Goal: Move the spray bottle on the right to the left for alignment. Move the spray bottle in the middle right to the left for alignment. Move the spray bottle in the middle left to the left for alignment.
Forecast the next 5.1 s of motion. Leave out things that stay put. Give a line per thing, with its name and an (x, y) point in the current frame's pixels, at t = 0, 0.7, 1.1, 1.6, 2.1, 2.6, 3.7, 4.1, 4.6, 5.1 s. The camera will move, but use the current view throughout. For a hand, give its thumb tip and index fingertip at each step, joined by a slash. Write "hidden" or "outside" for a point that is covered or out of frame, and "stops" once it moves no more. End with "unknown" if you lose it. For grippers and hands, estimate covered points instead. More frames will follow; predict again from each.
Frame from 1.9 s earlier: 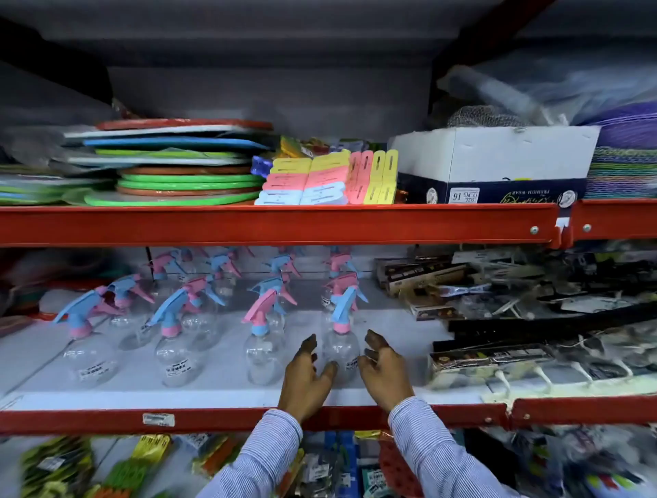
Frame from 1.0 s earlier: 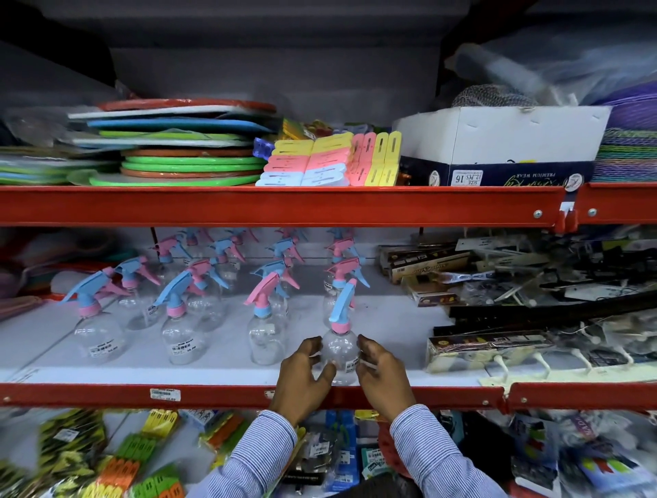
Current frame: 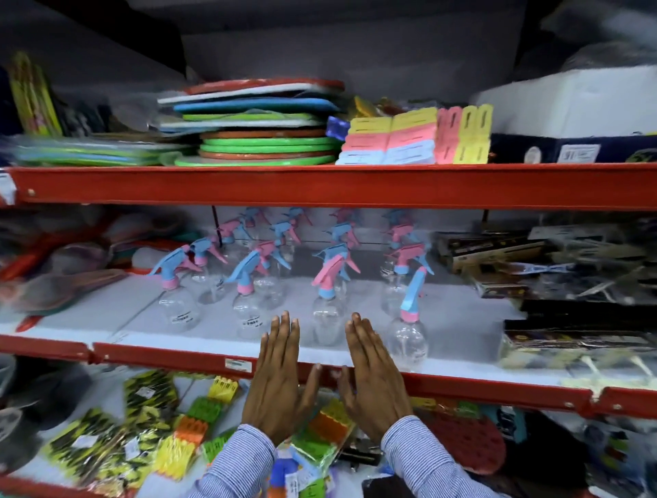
clear spray bottle with pink head: (327, 304) (325, 306) (322, 316) stops
clear spray bottle with blue head: (176, 294) (176, 294) (176, 294) (176, 294) (176, 294) (176, 294) (176, 294) (176, 294) (170, 294) (164, 304)
left hand: (318, 365)/(296, 323) (309, 333)/(313, 305) (306, 346)/(307, 313) (282, 361)/(276, 325) (224, 359)/(209, 316) (230, 327)/(230, 298) (169, 357)/(165, 317) (131, 344)/(126, 307) (147, 327)/(156, 298) (135, 337)/(139, 304)
right hand: (344, 366)/(349, 322) (344, 339)/(347, 307) (342, 350)/(344, 315) (327, 369)/(323, 326) (249, 353)/(256, 314) (255, 327)/(268, 298) (212, 361)/(215, 326) (169, 339)/(183, 305) (180, 323)/(188, 299) (175, 332)/(191, 306)

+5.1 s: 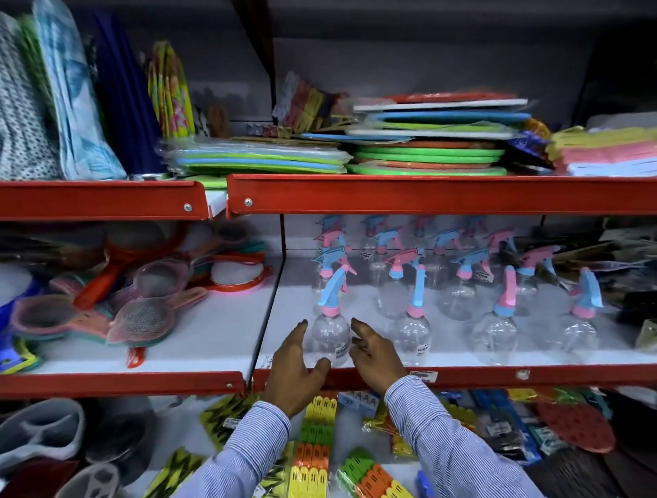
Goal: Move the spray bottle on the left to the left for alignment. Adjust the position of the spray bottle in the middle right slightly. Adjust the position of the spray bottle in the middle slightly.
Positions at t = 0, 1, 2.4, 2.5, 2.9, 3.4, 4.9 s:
left hand: (326, 359)/(308, 322) (327, 350)/(320, 321) (424, 350)/(412, 326) (422, 350)/(410, 322) (420, 352)/(401, 317) (418, 353)/(398, 317) (511, 352)/(494, 317)
right hand: (353, 349)/(352, 320) (357, 357)/(350, 328) (439, 349)/(426, 324) (442, 350)/(430, 328) (442, 352)/(432, 332) (440, 351)/(432, 332) (531, 350)/(516, 328)

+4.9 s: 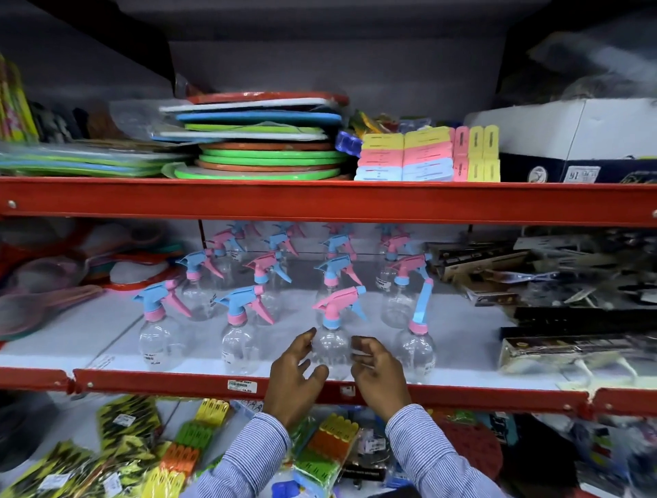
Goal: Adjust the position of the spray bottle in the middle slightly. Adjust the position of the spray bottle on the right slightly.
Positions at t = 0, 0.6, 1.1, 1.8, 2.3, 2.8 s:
left hand: (322, 367)/(318, 329) (328, 374)/(317, 326) (327, 374)/(315, 326) (380, 382)/(389, 366) (429, 379)/(415, 348) (421, 377)/(407, 334)
right hand: (358, 366)/(351, 342) (355, 367)/(350, 345) (354, 367)/(349, 345) (449, 384)/(440, 369) (437, 366)/(427, 335) (441, 373)/(434, 345)

